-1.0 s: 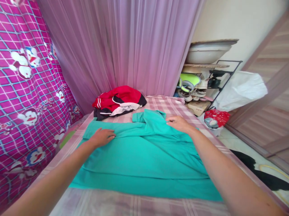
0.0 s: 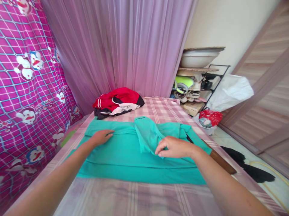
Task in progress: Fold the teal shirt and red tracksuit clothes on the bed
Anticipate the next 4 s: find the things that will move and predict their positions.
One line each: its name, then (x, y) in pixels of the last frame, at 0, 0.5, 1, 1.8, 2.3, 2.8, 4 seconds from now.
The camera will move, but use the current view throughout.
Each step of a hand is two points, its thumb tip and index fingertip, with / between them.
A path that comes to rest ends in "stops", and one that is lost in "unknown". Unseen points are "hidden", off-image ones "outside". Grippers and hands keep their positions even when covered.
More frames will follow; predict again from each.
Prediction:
left hand: (113, 135)/(114, 132) (122, 129)/(121, 123) (117, 135)/(118, 129) (118, 135)/(119, 132) (95, 126)/(91, 124) (96, 120)/(94, 115) (133, 132)/(132, 126)
right hand: (160, 155)/(157, 157) (152, 146)/(144, 142) unknown

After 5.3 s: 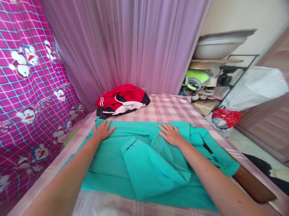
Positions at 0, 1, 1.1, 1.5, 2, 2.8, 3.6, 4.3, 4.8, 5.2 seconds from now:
teal long-sleeved shirt: (147, 160) (145, 159) (144, 158) (144, 157) (142, 157) (143, 159) (142, 156) (140, 155) (139, 155) (145, 156)
left hand: (115, 127)/(111, 121) (115, 127)/(110, 121) (115, 127)/(110, 121) (120, 132)/(121, 126) (135, 144)/(137, 134) (101, 122)/(98, 115) (105, 119)/(103, 113) (127, 133)/(125, 126) stops

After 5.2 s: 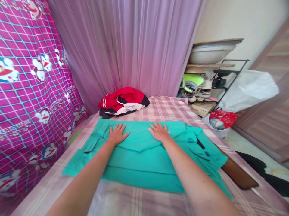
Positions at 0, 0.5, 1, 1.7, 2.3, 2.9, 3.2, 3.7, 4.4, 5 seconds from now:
teal long-sleeved shirt: (144, 152) (145, 152) (145, 152) (137, 151) (140, 152) stops
left hand: (129, 132)/(125, 125) (145, 132)/(142, 127) (121, 129)/(118, 122) (118, 129)/(117, 123) (118, 129)/(117, 124) (118, 129)/(116, 124) (118, 129)/(116, 124) (117, 128)/(115, 124) (117, 129)/(116, 123) (122, 130)/(122, 124)

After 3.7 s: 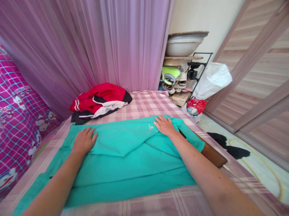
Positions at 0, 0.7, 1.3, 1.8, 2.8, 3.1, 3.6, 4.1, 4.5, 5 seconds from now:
teal long-sleeved shirt: (123, 158) (124, 158) (124, 158) (123, 157) (122, 161) (122, 161) (122, 161) (122, 161) (122, 161) (127, 163)
left hand: (96, 135)/(94, 129) (96, 135)/(94, 128) (102, 136)/(101, 129) (110, 146)/(108, 137) (112, 153)/(111, 143) stops
right hand: (154, 122)/(154, 118) (132, 134)/(132, 127) (116, 152)/(117, 140) (152, 132)/(153, 126) (174, 141)/(173, 136) (171, 144)/(168, 139) (173, 144)/(171, 139) (171, 144)/(166, 140) (169, 142)/(167, 135) (169, 141)/(168, 134)

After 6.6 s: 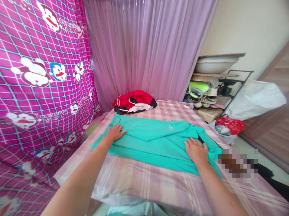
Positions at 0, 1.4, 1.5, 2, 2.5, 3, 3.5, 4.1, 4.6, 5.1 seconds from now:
left hand: (126, 131)/(123, 127) (144, 141)/(144, 139) (144, 141)/(145, 139) (146, 140)/(147, 140) (143, 131)/(140, 124) (142, 132)/(139, 125) (141, 133)/(139, 126) (140, 133)/(139, 126) (141, 133)/(139, 125) (118, 123)/(115, 122)
right hand: (187, 142)/(186, 140) (176, 126)/(175, 124) (175, 126)/(174, 124) (177, 127)/(175, 125) (154, 130)/(154, 126) (157, 128)/(158, 124) unknown

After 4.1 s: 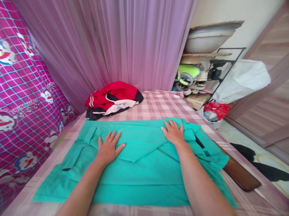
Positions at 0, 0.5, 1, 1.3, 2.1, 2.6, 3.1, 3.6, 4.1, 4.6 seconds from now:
teal long-sleeved shirt: (135, 159) (138, 160) (140, 159) (142, 159) (139, 160) stops
left hand: (123, 144)/(121, 133) (123, 144)/(120, 133) (88, 137)/(85, 134) (90, 139)/(86, 136) (90, 137)/(86, 130) (109, 139)/(104, 130) (109, 140)/(107, 133) unknown
right hand: (162, 126)/(164, 121) (143, 135)/(144, 128) (143, 135)/(144, 128) unknown

